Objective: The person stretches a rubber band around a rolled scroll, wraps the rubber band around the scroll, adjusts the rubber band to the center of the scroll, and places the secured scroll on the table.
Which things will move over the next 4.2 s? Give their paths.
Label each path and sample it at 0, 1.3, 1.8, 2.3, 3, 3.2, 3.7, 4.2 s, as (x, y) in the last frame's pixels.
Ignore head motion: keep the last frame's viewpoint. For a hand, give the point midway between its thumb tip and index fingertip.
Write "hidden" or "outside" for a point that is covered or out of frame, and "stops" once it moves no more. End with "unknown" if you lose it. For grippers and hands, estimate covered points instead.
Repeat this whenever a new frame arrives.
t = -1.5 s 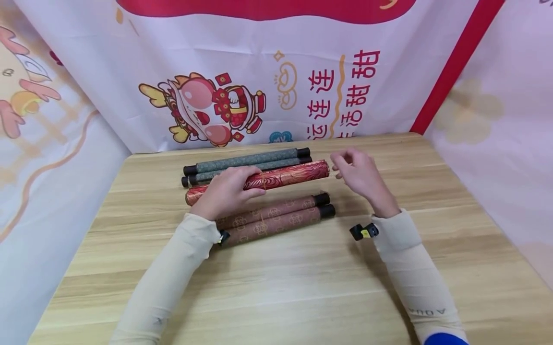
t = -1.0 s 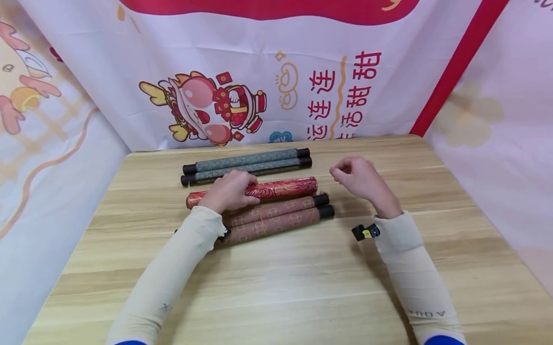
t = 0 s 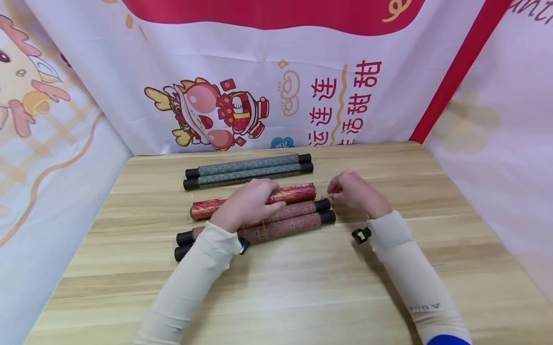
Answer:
thin yellow rubber band: (327, 198) (307, 190) (306, 190) (308, 191) (303, 198) (303, 194) (303, 198) (304, 202)
left hand: (280, 197) (303, 196) (296, 192) (299, 192) (299, 196) (294, 192) (273, 185) (298, 197)
right hand: (325, 196) (307, 194) (309, 193) (307, 190) (300, 196) (305, 192) (329, 178) (305, 196)

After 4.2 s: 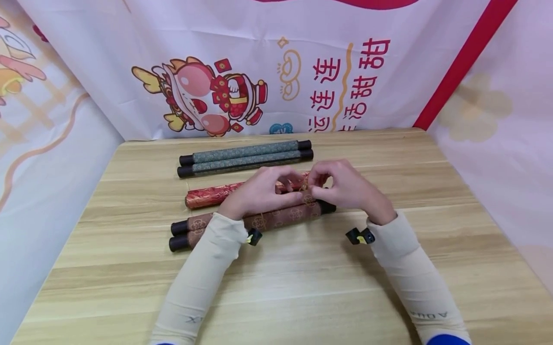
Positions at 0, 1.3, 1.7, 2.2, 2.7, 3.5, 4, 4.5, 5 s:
thin yellow rubber band: (306, 195) (296, 183) (298, 178) (300, 176) (299, 183) (299, 174) (299, 175) (302, 164) (300, 169)
left hand: (300, 189) (293, 177) (292, 174) (294, 176) (290, 174) (286, 167) (292, 171) (278, 167) (299, 178)
right hand: (307, 188) (306, 180) (299, 187) (297, 178) (303, 175) (306, 171) (296, 178) (321, 164) (301, 179)

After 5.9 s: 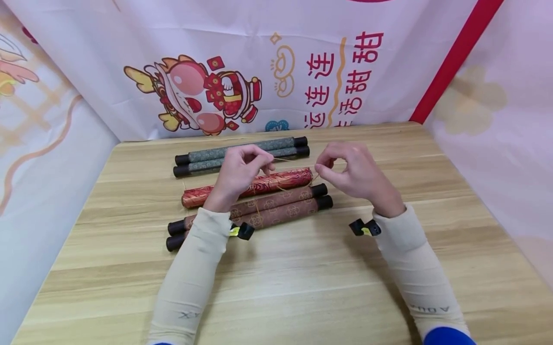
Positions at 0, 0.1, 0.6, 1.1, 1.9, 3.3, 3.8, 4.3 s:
thin yellow rubber band: (290, 174) (290, 175) (284, 173) (284, 159) hidden (308, 182) (294, 175) (295, 179)
left hand: (269, 157) (267, 155) (260, 152) (244, 143) (293, 177) (292, 175) (276, 168) (277, 171)
right hand: (313, 169) (312, 169) (307, 172) (319, 167) (305, 173) (298, 173) (304, 176) (306, 170)

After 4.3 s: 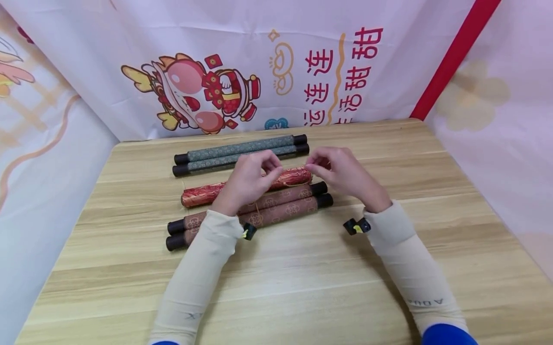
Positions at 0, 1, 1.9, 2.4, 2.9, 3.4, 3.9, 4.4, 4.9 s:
thin yellow rubber band: (294, 177) hidden (307, 178) (296, 172) (298, 170) (298, 172) (304, 165) (312, 159) (325, 153)
left hand: (276, 170) (297, 182) (302, 171) (296, 163) (295, 162) (294, 164) (278, 159) (279, 164) (273, 158)
right hand: (305, 169) (295, 171) (301, 165) (296, 170) (286, 169) (283, 173) (290, 165) (295, 155) (312, 139)

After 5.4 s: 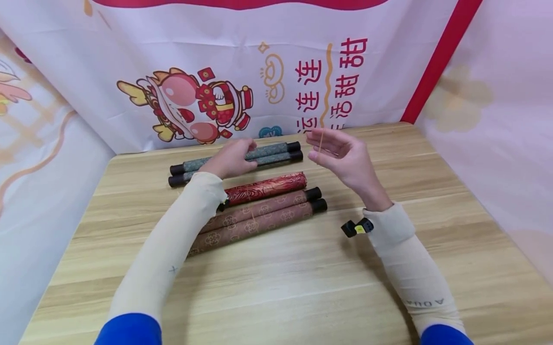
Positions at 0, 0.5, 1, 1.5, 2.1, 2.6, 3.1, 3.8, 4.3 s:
green scroll with black ends: (236, 163) (236, 163) (236, 164) (236, 164) (227, 153) (217, 152) (213, 175) (215, 187) (218, 190)
thin yellow rubber band: (321, 147) (318, 162) (325, 163) (325, 162) (323, 164) (318, 166) (307, 171) (291, 176) (290, 176)
left hand: (255, 155) (260, 157) (257, 159) (256, 160) (248, 152) (244, 151) (241, 175) (243, 188) (245, 191)
right hand: (306, 143) (307, 161) (310, 162) (310, 162) (308, 162) (304, 165) (294, 169) (277, 176) (276, 178)

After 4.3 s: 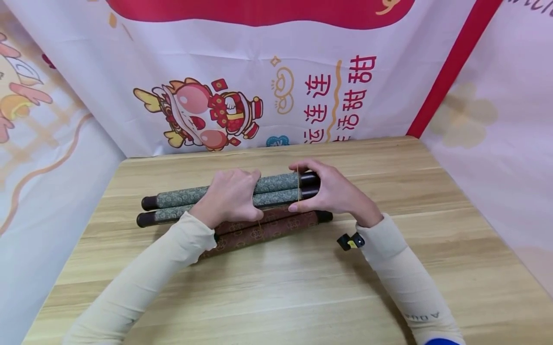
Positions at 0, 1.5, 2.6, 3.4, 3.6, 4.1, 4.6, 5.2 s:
green scroll with black ends: (230, 198) (218, 200) (233, 199) (231, 201) (232, 201) (233, 196) (222, 187) (214, 194)
thin yellow rubber band: (299, 186) (275, 178) (277, 180) (277, 182) (279, 182) (272, 191) (272, 206) (274, 194)
left hand: (254, 199) (244, 194) (254, 192) (267, 186) (270, 187) (269, 185) (256, 169) (261, 177)
right hand: (285, 188) (307, 177) (278, 197) (280, 195) (276, 193) (268, 219) (268, 262) (276, 229)

